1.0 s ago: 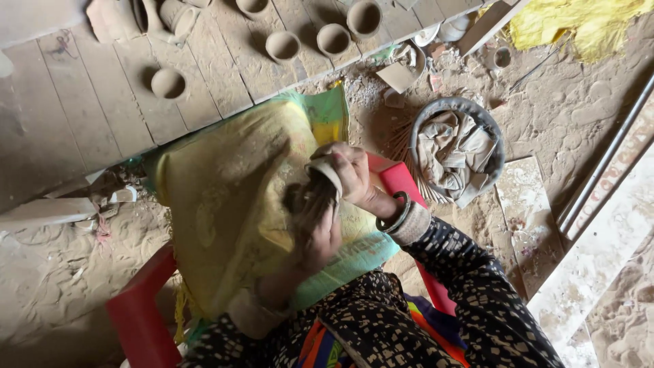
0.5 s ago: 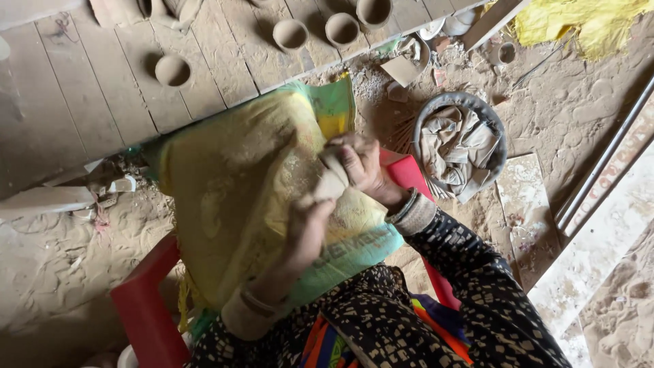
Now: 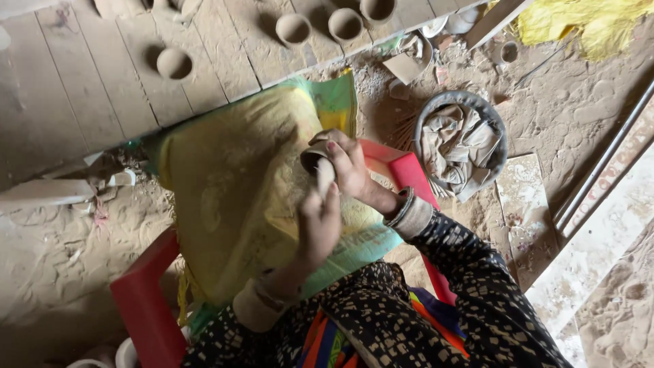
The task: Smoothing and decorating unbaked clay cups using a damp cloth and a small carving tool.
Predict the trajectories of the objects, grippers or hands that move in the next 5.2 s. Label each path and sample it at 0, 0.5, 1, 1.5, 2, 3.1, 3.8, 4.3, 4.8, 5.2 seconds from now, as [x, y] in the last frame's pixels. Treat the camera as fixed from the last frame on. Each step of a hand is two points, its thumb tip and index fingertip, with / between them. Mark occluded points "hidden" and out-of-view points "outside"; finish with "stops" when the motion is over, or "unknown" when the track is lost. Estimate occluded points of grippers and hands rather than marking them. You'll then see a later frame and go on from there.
small unbaked clay cup: [318, 159] [333, 160] [329, 157] [339, 164] [327, 158] [357, 149] [330, 140] [291, 164] [302, 173] [347, 167]
worn beige smoothing cloth: [324, 177] [332, 185] [328, 180] [313, 194] [325, 186] [246, 174] [249, 179] [281, 187] [278, 186] [262, 183]
left hand: [328, 187]/[332, 183] [343, 188]/[343, 164] [335, 186]/[330, 165] [343, 187]/[344, 174] [341, 188]/[341, 171] [226, 183]/[232, 160] [235, 182]/[246, 160] [246, 176]/[267, 161] [255, 178]/[276, 163] [236, 191]/[247, 174]
right hand: [331, 149]/[317, 145] [334, 153]/[330, 142] [340, 151]/[326, 148] [334, 155]/[330, 150] [334, 145]/[318, 145] [373, 124]/[330, 143] [322, 171]/[318, 152] [315, 192]/[302, 175] [315, 188]/[305, 161] [349, 136]/[323, 156]

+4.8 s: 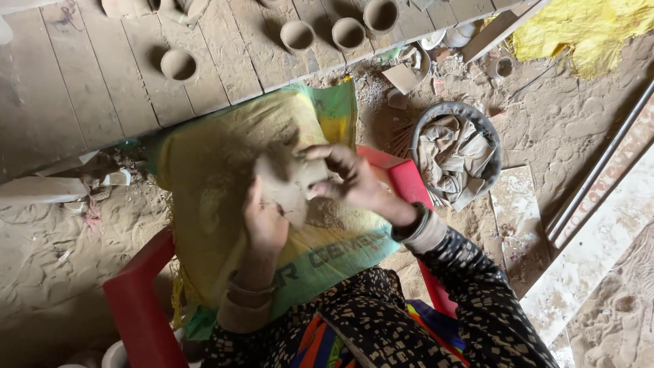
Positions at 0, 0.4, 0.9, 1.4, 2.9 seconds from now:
small unbaked clay cup: [305, 174] [348, 169] [334, 180] [334, 170] [347, 168]
worn beige smoothing cloth: [279, 187] [263, 184] [247, 187] [265, 189] [253, 191]
left hand: [256, 179]/[278, 164] [237, 191]/[249, 175] [223, 203]/[233, 180] [260, 210]/[260, 207] [240, 192]/[245, 177]
right hand: [317, 189]/[308, 162] [350, 139]/[324, 158] [334, 151]/[311, 169] [346, 146]/[321, 149] [349, 136]/[324, 153]

